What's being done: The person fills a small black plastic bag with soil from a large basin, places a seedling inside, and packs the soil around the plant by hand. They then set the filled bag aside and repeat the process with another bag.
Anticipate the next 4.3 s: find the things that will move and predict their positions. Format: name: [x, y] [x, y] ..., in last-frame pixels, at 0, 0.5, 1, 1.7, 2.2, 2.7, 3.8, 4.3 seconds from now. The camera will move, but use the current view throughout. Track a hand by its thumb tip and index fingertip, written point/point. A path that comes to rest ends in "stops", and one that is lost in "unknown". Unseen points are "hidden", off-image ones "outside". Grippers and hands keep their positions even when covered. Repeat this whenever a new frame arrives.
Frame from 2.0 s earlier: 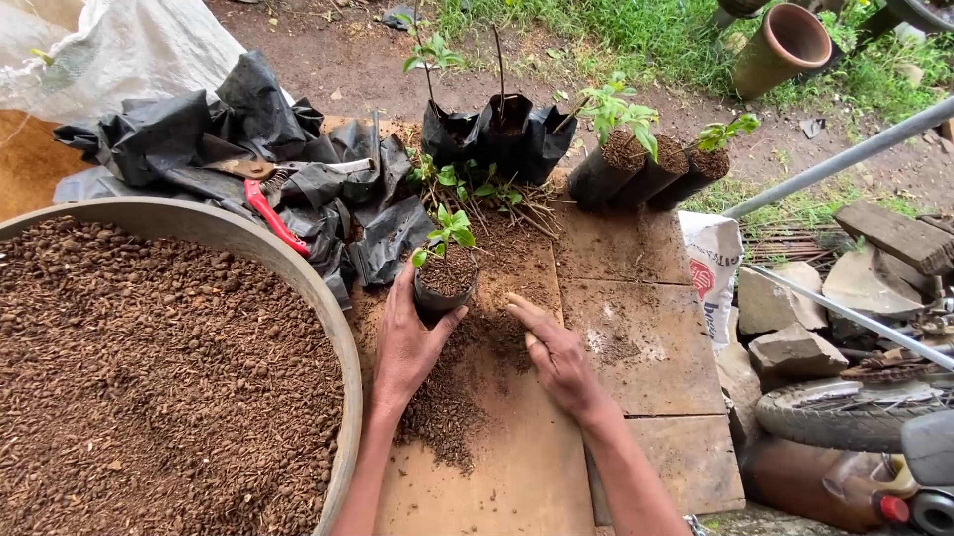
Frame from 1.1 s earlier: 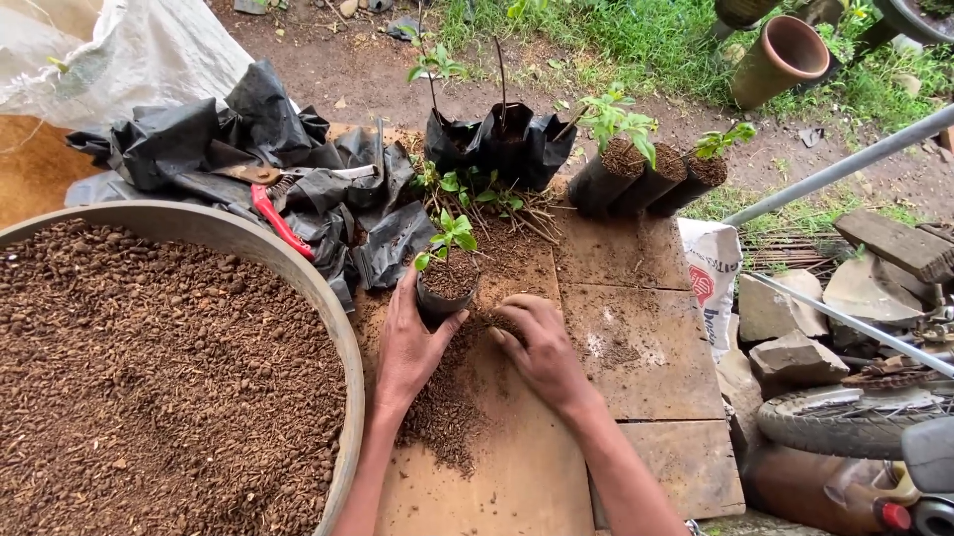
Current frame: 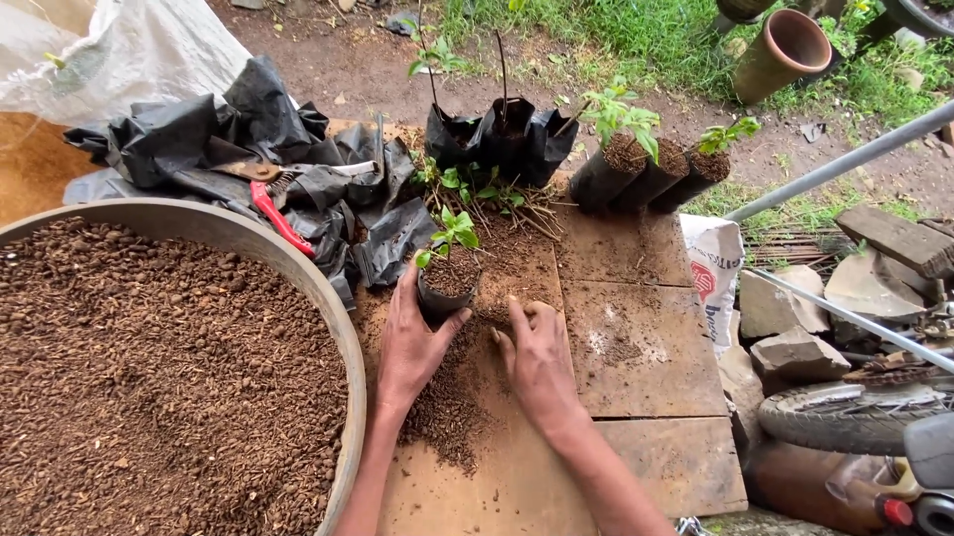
left hand: [471, 316]/[418, 255] [411, 313]/[407, 248] [421, 313]/[415, 252] [418, 312]/[417, 254] [421, 312]/[418, 255] [425, 310]/[412, 247] [432, 307]/[417, 251] [435, 308]/[416, 250]
right hand: [502, 334]/[511, 300] [499, 340]/[495, 331] [473, 261]/[464, 242] [480, 284]/[468, 221] [493, 260]/[473, 197] [526, 250]/[485, 201] [502, 309]/[503, 241] [503, 281]/[493, 217]

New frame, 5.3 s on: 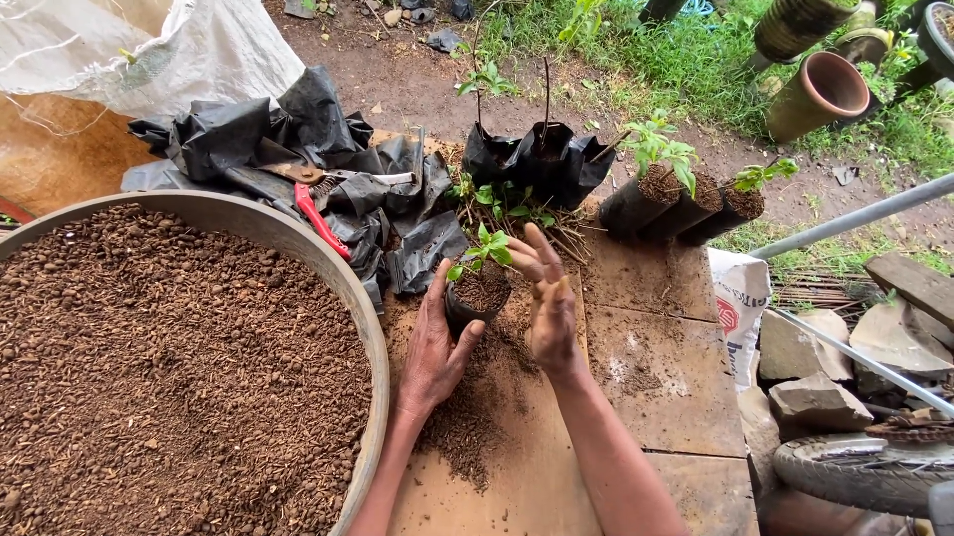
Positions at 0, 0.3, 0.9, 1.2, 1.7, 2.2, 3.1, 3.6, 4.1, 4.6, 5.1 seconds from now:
left hand: [483, 321]/[446, 262] [495, 328]/[451, 257] [498, 331]/[449, 262] [499, 330]/[447, 263] [444, 326]/[449, 260] [435, 329]/[446, 261] [441, 336]/[450, 263] [450, 340]/[452, 264] [459, 338]/[442, 268] [470, 325]/[450, 263] [463, 317]/[452, 260]
right hand: [566, 281]/[532, 227] [517, 330]/[513, 311] [534, 376]/[520, 348] [528, 381]/[519, 360] [492, 303]/[490, 293] [458, 345]/[453, 293] [475, 339]/[465, 285] [458, 339]/[457, 286] [509, 332]/[502, 272] [492, 340]/[490, 277] [494, 342]/[487, 288]

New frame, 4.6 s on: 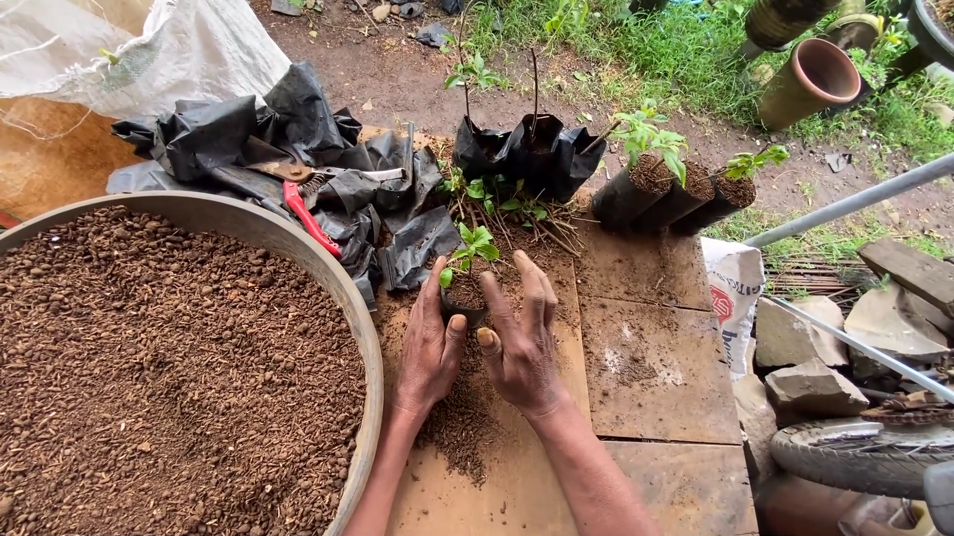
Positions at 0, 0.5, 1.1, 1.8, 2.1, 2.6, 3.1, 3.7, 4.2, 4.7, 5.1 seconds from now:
left hand: [463, 320]/[442, 258] [456, 311]/[444, 255] [451, 309]/[446, 256] [444, 317]/[441, 260] [448, 319]/[435, 263] [481, 322]/[448, 264] [459, 315]/[443, 259] [484, 321]/[431, 262] [479, 315]/[457, 274] [476, 314]/[437, 270] [478, 318]/[433, 267]
right hand: [485, 334]/[482, 270] [487, 336]/[479, 282] [481, 336]/[474, 288] [451, 329]/[442, 281] [488, 334]/[475, 288] [491, 327]/[522, 260] [451, 321]/[491, 251] [470, 335]/[507, 254] [505, 325]/[483, 281] [500, 322]/[470, 286] [490, 317]/[461, 288]

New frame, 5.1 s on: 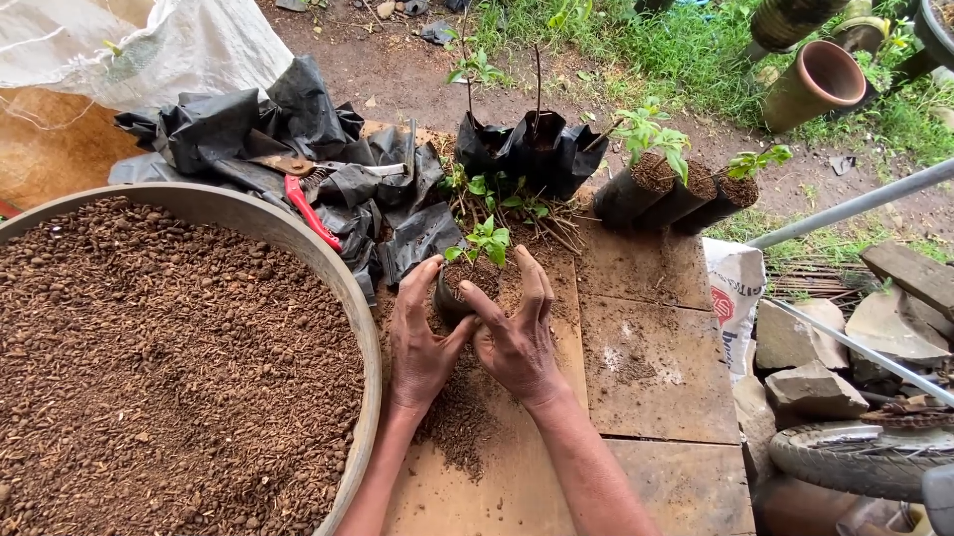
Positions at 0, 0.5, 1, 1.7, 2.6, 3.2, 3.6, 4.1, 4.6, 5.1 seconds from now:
left hand: [478, 314]/[433, 261] [407, 303]/[414, 253] [411, 297]/[434, 268] [415, 304]/[432, 262] [491, 322]/[431, 256] [489, 317]/[435, 254] [487, 318]/[436, 259] [487, 315]/[433, 250] [474, 324]/[438, 253] [474, 318]/[437, 254]
right hand: [489, 312]/[461, 282] [497, 356]/[489, 340] [469, 412]/[461, 377] [503, 324]/[499, 316] [512, 348]/[503, 324] [527, 374]/[510, 351] [533, 370]/[516, 350] [510, 288]/[524, 268] [467, 331]/[492, 265] [467, 316]/[483, 260]

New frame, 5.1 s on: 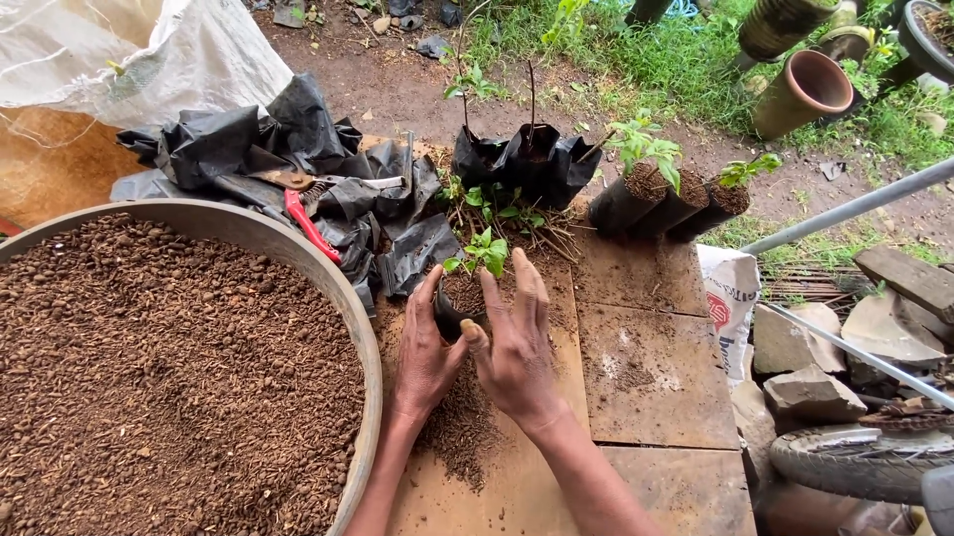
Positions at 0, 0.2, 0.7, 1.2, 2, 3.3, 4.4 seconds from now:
right hand: [466, 324]/[481, 268] [457, 327]/[479, 268] [511, 302]/[494, 255] [513, 363]/[506, 351] [515, 375]/[503, 358] [528, 370]/[523, 359] [492, 303]/[472, 257]

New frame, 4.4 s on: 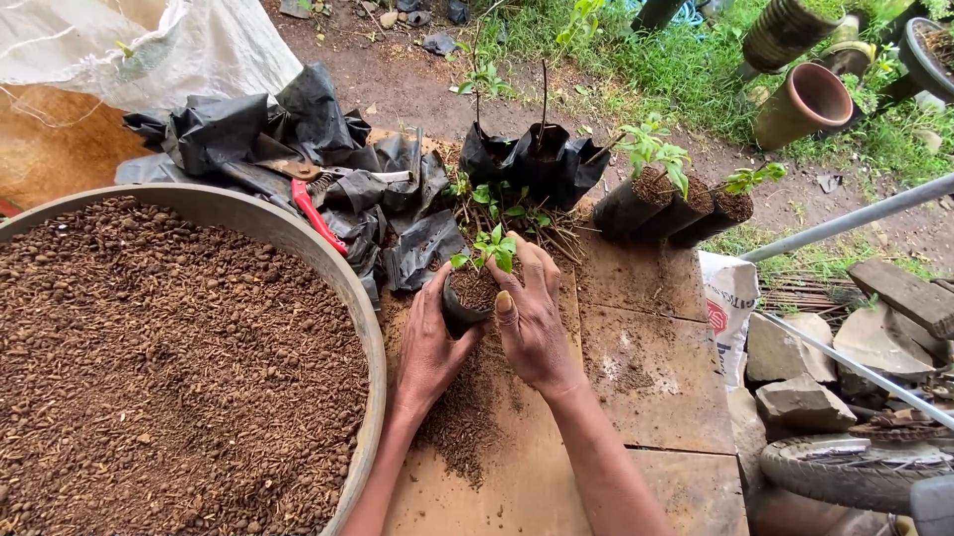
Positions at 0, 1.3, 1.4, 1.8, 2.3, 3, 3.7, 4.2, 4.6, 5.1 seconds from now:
left hand: [492, 327]/[448, 261] [490, 326]/[430, 263] [485, 329]/[431, 261] [485, 324]/[445, 260] [455, 328]/[455, 273] [449, 329]/[451, 260] [377, 317]/[438, 274] [394, 315]/[444, 281] [395, 313]/[445, 282] [385, 312]/[444, 281]
right hand: [502, 298]/[482, 253] [495, 342]/[507, 265] [493, 347]/[506, 267] [446, 319]/[489, 250] [442, 335]/[495, 253] [455, 337]/[493, 255] [495, 373]/[490, 358] [502, 378]/[493, 361] [495, 426]/[468, 407] [507, 334]/[512, 316]

